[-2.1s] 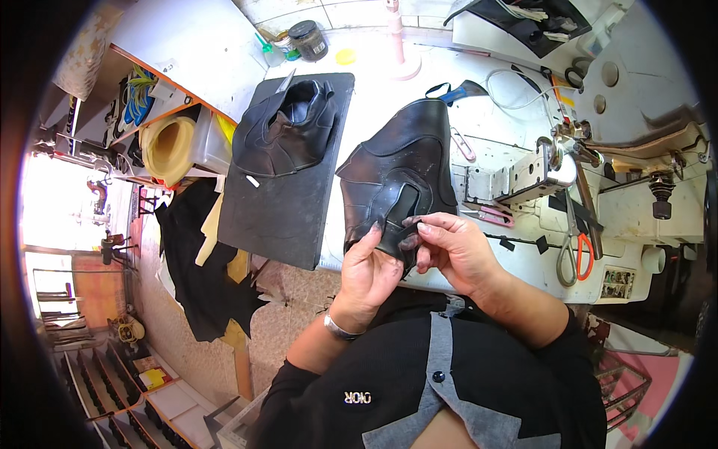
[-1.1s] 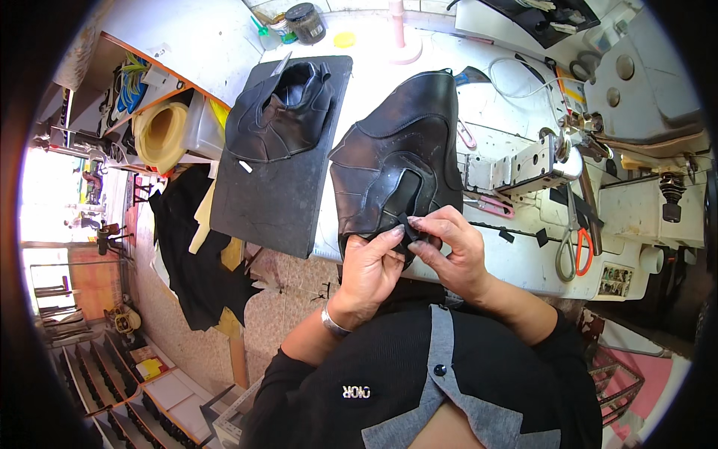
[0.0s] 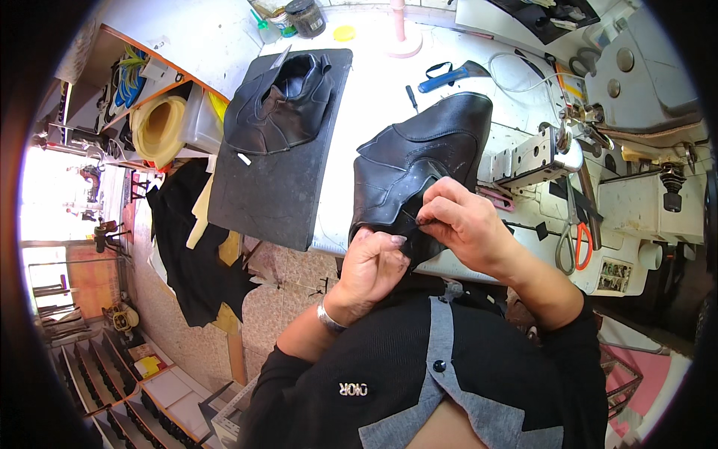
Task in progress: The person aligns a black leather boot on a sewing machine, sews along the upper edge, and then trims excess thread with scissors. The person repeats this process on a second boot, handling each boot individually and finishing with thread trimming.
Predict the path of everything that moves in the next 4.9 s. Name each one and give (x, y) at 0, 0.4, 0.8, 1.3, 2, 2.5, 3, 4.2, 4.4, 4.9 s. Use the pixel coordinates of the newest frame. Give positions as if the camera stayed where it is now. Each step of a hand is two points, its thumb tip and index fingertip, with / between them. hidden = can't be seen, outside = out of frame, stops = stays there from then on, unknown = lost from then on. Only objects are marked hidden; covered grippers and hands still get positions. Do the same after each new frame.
black leather boot upper: (417, 166) (424, 170) (425, 169) (426, 164) (426, 160) (430, 161) (441, 192) (457, 212) (466, 215) (478, 214)
left hand: (387, 240)/(399, 212) (404, 243)/(408, 204) (410, 242)/(410, 209) (397, 243)/(399, 198) (388, 239)/(393, 197) (388, 234)/(393, 198) (393, 220)/(411, 195) (398, 198)/(395, 163) (400, 195)/(400, 164) (415, 204)/(410, 165)
right hand: (426, 226)/(426, 218) (424, 221)/(428, 216) (421, 221)/(428, 217) (428, 259)/(419, 239) (420, 263)/(413, 247) (419, 263)/(413, 242) (497, 213)/(520, 183) (483, 234)/(488, 210) (492, 234)/(498, 208) (502, 236)/(512, 207)

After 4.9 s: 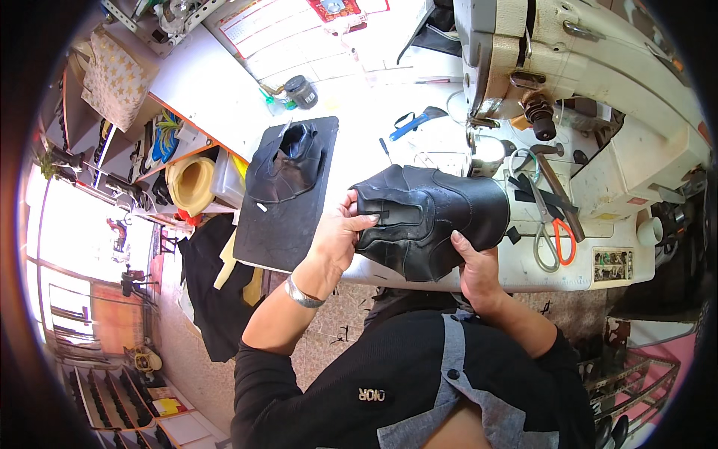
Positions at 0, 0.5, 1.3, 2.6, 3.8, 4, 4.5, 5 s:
black leather boot upper: (429, 220) (422, 205) (423, 186) (465, 169) (494, 175) (493, 168) (488, 172) (491, 175)
left hand: (376, 218)/(371, 191) (361, 219)/(356, 184) (372, 210)/(368, 167) (420, 120)/(417, 101) (459, 157)/(457, 131) (460, 159)/(458, 133) stops
right hand: (452, 234)/(460, 211) (479, 217)/(474, 202) (476, 218)/(463, 174) (531, 152)/(526, 125) (516, 188)/(511, 161) (492, 186)/(486, 162) (498, 178)/(482, 156) (503, 168)/(510, 163)

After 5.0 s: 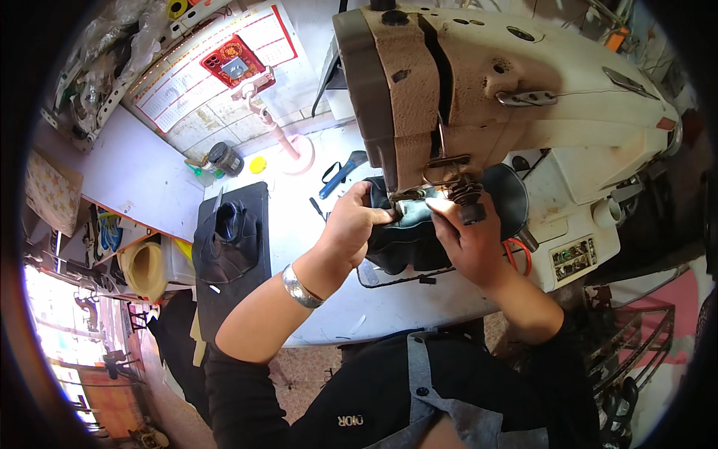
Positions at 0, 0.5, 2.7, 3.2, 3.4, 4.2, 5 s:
black leather boot upper: (426, 230) (422, 230) (438, 230) stops
left hand: (389, 214)/(390, 190) (379, 218)/(384, 194) (390, 210)/(397, 206) stops
right hand: (437, 222)/(444, 216) (421, 225)/(429, 218) unknown

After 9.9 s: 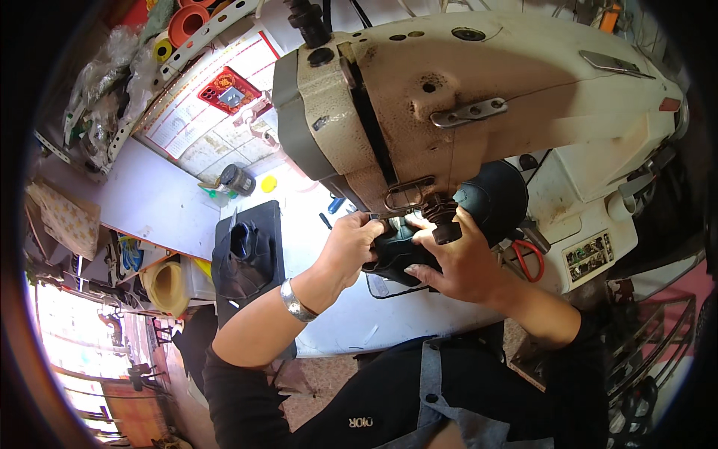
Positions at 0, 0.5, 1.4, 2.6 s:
black leather boot upper: (432, 238) (434, 237) (442, 233) (448, 228)
right hand: (415, 274)/(416, 238) (413, 275)/(418, 253) (414, 270)/(415, 257) (420, 277)/(423, 263)

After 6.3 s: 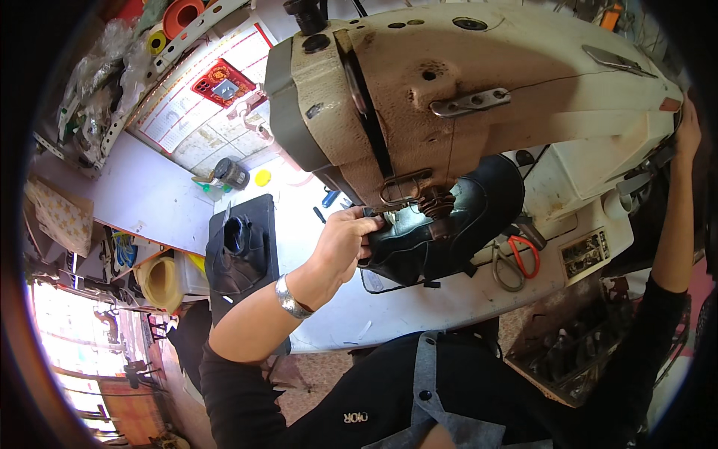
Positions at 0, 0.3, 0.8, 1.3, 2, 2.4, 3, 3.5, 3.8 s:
black leather boot upper: (440, 238) (439, 235) (430, 231) (424, 236) (443, 231) stops

